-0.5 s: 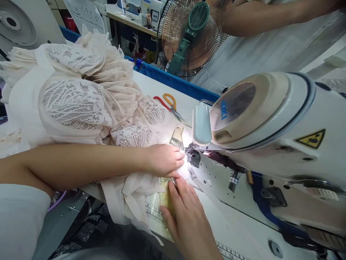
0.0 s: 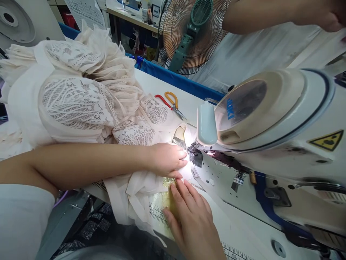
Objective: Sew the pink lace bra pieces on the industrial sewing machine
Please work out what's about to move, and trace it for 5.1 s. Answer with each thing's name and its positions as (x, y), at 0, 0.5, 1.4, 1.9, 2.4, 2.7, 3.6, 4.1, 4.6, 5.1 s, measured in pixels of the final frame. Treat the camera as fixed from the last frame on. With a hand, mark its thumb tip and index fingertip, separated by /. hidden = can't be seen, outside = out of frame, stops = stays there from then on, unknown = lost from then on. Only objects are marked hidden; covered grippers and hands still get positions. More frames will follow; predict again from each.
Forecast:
left hand: (181, 178)/(181, 164) (181, 175)/(181, 162) (180, 178)/(177, 175) (180, 178)/(179, 175) (177, 178)/(180, 176) (178, 174)/(179, 171) (176, 177)/(175, 176) (172, 177)/(178, 175) (169, 178)/(176, 175) (169, 176)/(175, 175)
right hand: (168, 206)/(171, 186) (167, 202)/(170, 183) (181, 196)/(179, 183) (181, 192)/(180, 180) (190, 192)/(183, 185) (192, 192)/(184, 187) (196, 193)/(186, 192) (197, 194)/(186, 192) (196, 193)/(187, 192) (195, 192)/(189, 196)

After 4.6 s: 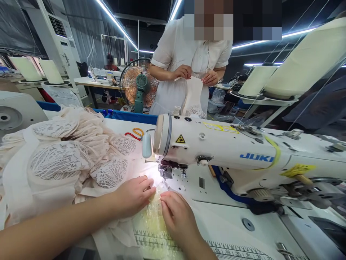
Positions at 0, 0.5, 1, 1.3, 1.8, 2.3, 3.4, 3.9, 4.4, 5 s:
pale pink lace bra piece: (111, 173) (112, 174) (110, 173) (110, 173) (111, 172) (113, 174) (115, 170) (115, 169) stops
left hand: (147, 200)/(152, 194) (146, 198)/(151, 194) (146, 198)/(152, 194) (146, 198)/(152, 194) (147, 199)/(154, 193) (149, 203)/(154, 192) (149, 200)/(155, 191) (149, 199)/(155, 191) (151, 195)/(154, 188) (152, 191)/(153, 187)
right hand: (166, 202)/(161, 206) (166, 202)/(163, 209) (165, 202)/(163, 209) (166, 202)/(161, 206) (165, 201)/(161, 204) (165, 202)/(162, 201) (166, 202)/(160, 184) (166, 199)/(162, 183) (166, 199)/(162, 183) (166, 201)/(160, 186)

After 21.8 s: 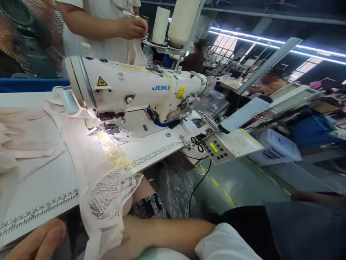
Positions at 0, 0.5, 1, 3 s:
pale pink lace bra piece: (109, 195) (99, 207) (107, 208) (115, 222)
right hand: outside (125, 243)/(124, 229) (177, 166)/(170, 166) (122, 200)/(122, 202)

